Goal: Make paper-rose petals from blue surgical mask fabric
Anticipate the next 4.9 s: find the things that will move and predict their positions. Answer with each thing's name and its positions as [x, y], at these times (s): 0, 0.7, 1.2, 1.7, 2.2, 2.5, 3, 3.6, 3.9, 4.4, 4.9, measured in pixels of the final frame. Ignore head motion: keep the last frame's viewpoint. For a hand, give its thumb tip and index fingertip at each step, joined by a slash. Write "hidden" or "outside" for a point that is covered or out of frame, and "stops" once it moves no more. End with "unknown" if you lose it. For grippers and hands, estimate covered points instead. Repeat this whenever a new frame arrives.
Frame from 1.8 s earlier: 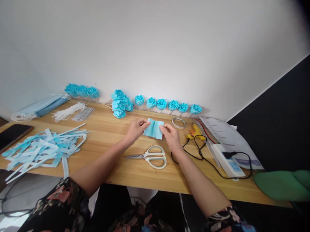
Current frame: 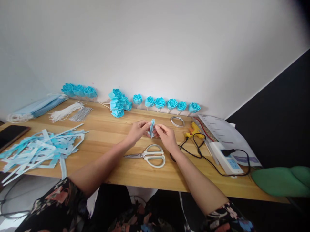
left hand: [154, 123]/[153, 127] [155, 127]/[152, 128] [153, 128]/[152, 131] [152, 130]/[152, 132] [152, 131]/[151, 133] [152, 131]/[151, 133] [152, 131]/[151, 133] [152, 132]/[150, 133] [152, 132]/[150, 134] [154, 131]/[153, 130] [153, 127]/[150, 127]
right hand: [156, 126]/[154, 129] [156, 127]/[157, 117] [160, 125]/[159, 126] [159, 126]/[158, 125] [161, 124]/[159, 126] [161, 124]/[159, 125] [160, 125]/[159, 125] [161, 124]/[159, 125] [160, 124]/[159, 125] [156, 127]/[156, 128] [156, 129]/[159, 115]

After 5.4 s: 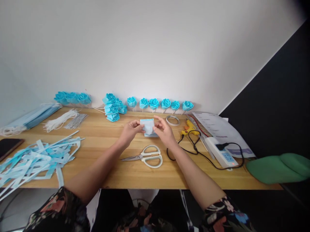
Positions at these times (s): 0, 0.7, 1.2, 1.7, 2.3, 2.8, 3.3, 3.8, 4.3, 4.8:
light blue mask fabric piece: [147, 126] [148, 125] [149, 128] [150, 130] [152, 130] [152, 130] [153, 130] [153, 130] [152, 130] [151, 132]
left hand: [146, 125]/[142, 127] [147, 124]/[143, 126] [148, 127]/[145, 129] [149, 127]/[146, 131] [150, 131]/[147, 134] [150, 131]/[146, 134] [150, 131]/[148, 135] [149, 131]/[146, 134] [150, 131]/[147, 134] [149, 131]/[149, 130]
right hand: [153, 127]/[153, 116] [154, 126]/[152, 119] [153, 126]/[154, 129] [152, 128]/[151, 126] [156, 124]/[155, 126] [156, 123]/[155, 126] [156, 123]/[155, 126] [156, 123]/[155, 126] [156, 123]/[155, 126] [152, 126]/[152, 128]

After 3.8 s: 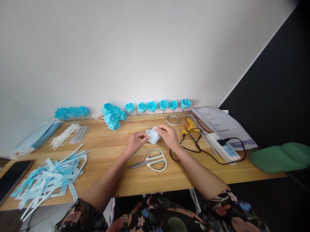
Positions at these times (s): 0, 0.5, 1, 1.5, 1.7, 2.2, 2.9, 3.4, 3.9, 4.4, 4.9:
light blue mask fabric piece: [154, 135] [153, 135] [152, 138] [149, 135] [147, 134] [148, 132] [149, 133] [151, 142] [153, 135] stops
left hand: [150, 137]/[148, 140] [151, 138]/[148, 140] [150, 137]/[150, 136] [146, 133]/[145, 136] [145, 131]/[143, 133] [146, 131]/[144, 133] [148, 133]/[147, 134] [150, 136]/[148, 139] [150, 136]/[148, 139] [149, 136]/[148, 138] [149, 137]/[149, 136]
right hand: [156, 128]/[156, 131] [156, 129]/[156, 130] [153, 132]/[153, 134] [152, 135]/[151, 124] [154, 133]/[152, 123] [151, 136]/[150, 123] [151, 135]/[149, 129] [151, 135]/[151, 135] [156, 129]/[156, 130] [156, 129]/[156, 130] [153, 131]/[154, 133]

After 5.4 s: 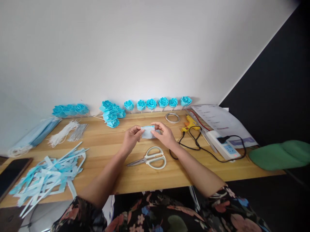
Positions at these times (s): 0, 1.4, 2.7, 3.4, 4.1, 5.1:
light blue mask fabric piece: [148, 132] [145, 130] [130, 121] [130, 122] [131, 122] [137, 125]
white-handled scissors: [148, 159] [148, 159] [157, 134] [150, 139] stops
left hand: [145, 130]/[143, 132] [145, 129]/[145, 129] [129, 122]/[128, 120] [128, 122]/[128, 120] [130, 123]/[130, 121] [136, 125]/[137, 122]
right hand: [152, 132]/[151, 125] [150, 134]/[149, 128] [158, 139]/[153, 129] [155, 137]/[143, 139] [154, 137]/[143, 138] [155, 135]/[145, 138]

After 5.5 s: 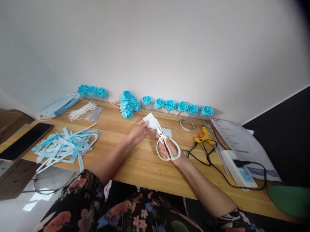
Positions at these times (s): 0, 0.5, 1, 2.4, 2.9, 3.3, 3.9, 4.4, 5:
light blue mask fabric piece: [151, 121] [149, 121] [150, 123] [153, 125] [152, 125] [155, 128] [155, 128] [152, 127] [151, 128]
white-handled scissors: [164, 139] [164, 139] [164, 140] [164, 138] [164, 139] [166, 138] [165, 138] [169, 137] [154, 162]
left hand: [151, 121]/[152, 119] [151, 121]/[151, 120] [153, 122]/[154, 121] [155, 123]/[155, 123] [155, 123]/[156, 124] [158, 126]/[159, 127] [158, 126]/[159, 127] [155, 124]/[155, 126] [155, 125]/[154, 125]
right hand: [166, 139]/[157, 138] [168, 138]/[157, 136] [169, 138]/[156, 134] [169, 136]/[158, 129] [169, 137]/[157, 130] [172, 135]/[160, 128] [170, 137]/[161, 127] [174, 136]/[162, 131] [156, 169]/[149, 160]

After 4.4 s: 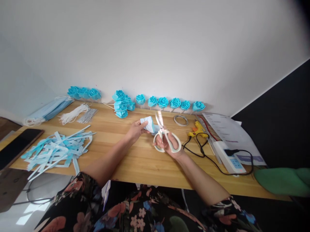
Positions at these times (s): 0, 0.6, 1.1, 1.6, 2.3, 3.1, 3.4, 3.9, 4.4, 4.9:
light blue mask fabric piece: [147, 124] [146, 125] [153, 130] [165, 120] [161, 125] [161, 131] [158, 128] [158, 128] [157, 129] [171, 120]
white-handled scissors: [164, 133] [150, 159] stops
small blue fabric square: hidden hidden [145, 137] [150, 128] [162, 130] stops
left hand: [150, 122]/[150, 123] [150, 122]/[148, 123] [155, 126]/[153, 128] [151, 124]/[151, 127] [157, 132]/[156, 134] [160, 137]/[156, 139] [155, 128]/[155, 124] [154, 127]/[153, 117] [153, 126]/[151, 113] [157, 139]/[163, 133]
right hand: [168, 131]/[156, 127] [153, 165]/[145, 157] [155, 129]/[155, 130] [168, 119]/[170, 122] [164, 124]/[165, 128] [163, 129]/[161, 122] [163, 127]/[162, 122] [162, 128]/[162, 121] [164, 126]/[163, 127] [178, 118]/[178, 119]

